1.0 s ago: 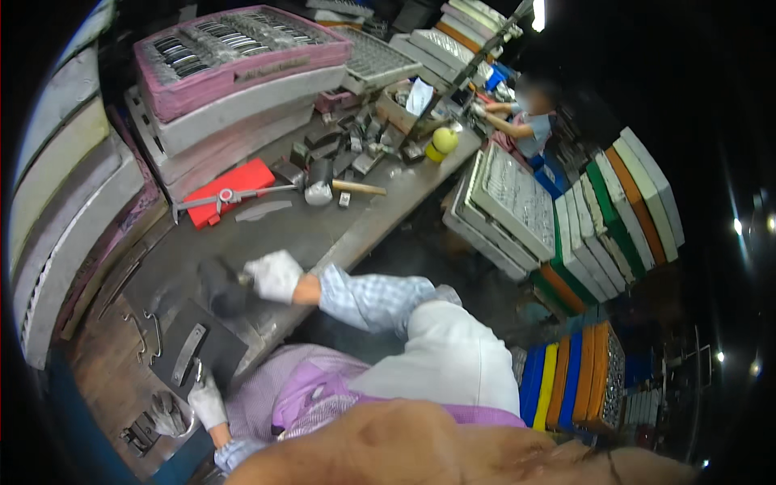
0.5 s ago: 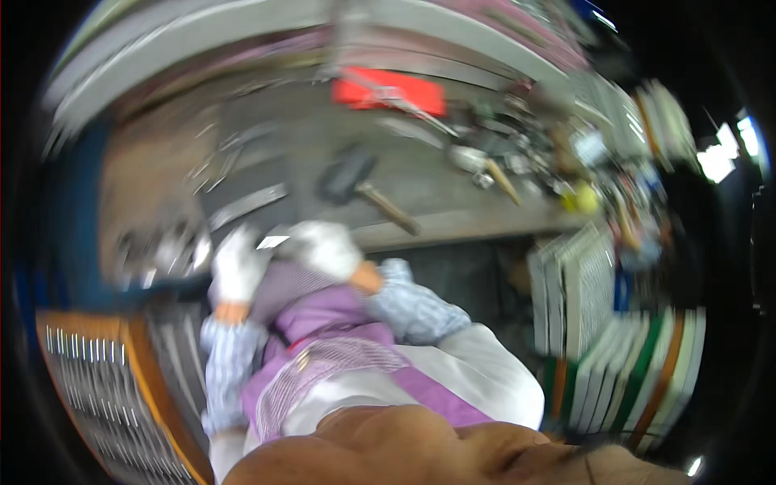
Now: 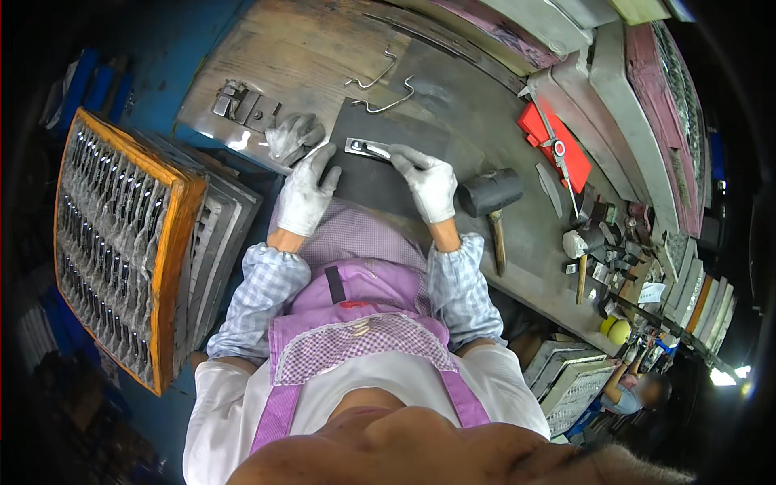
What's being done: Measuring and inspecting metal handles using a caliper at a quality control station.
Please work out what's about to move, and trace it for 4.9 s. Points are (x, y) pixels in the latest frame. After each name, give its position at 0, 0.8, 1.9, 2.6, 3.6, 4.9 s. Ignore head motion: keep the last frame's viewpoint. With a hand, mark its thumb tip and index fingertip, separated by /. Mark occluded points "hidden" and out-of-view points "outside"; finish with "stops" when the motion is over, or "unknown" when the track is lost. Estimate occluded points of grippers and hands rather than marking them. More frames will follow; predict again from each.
black rubber mallet with wooden handle: (492, 209) (492, 209) (492, 209) (391, 199) (511, 209) (511, 209)
chrome metal handle: (376, 150) (398, 153) hidden (300, 67) stops
chrome metal handle: (377, 76) (377, 76) hidden hidden (392, 150) (402, 155)
left hand: (336, 171)/(331, 146) (367, 172)/(360, 134) (341, 60)/(335, 50) (338, 164)/(341, 160) (367, 169)/(361, 134) (372, 166)/(367, 130)
right hand: (395, 159)/(393, 152) (424, 170)/(429, 160) (440, 182)/(453, 163) (429, 225)/(435, 205) (423, 164)/(424, 153) (535, 203)/(544, 196)

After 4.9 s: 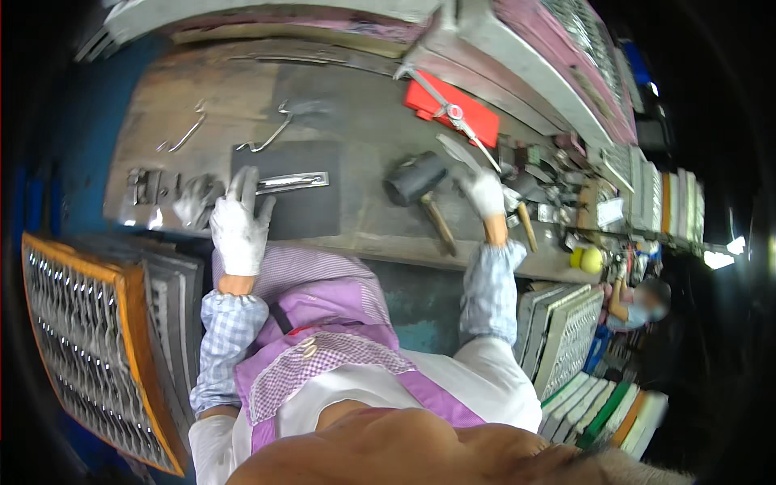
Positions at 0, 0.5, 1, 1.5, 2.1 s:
dial caliper: (453, 112) (455, 122) (355, 234) (342, 236) (341, 237)
chrome metal handle: (291, 183) (312, 210) (310, 219) (293, 221) (291, 220)
left hand: (276, 201)/(259, 171) (289, 200)/(299, 200) (300, 209)/(322, 205) (284, 208)/(308, 207) (284, 210)/(304, 207)
right hand: (450, 176)/(459, 166) (440, 139)/(450, 124) (378, 245)/(370, 214) (365, 250)/(356, 221) (362, 251)/(353, 222)

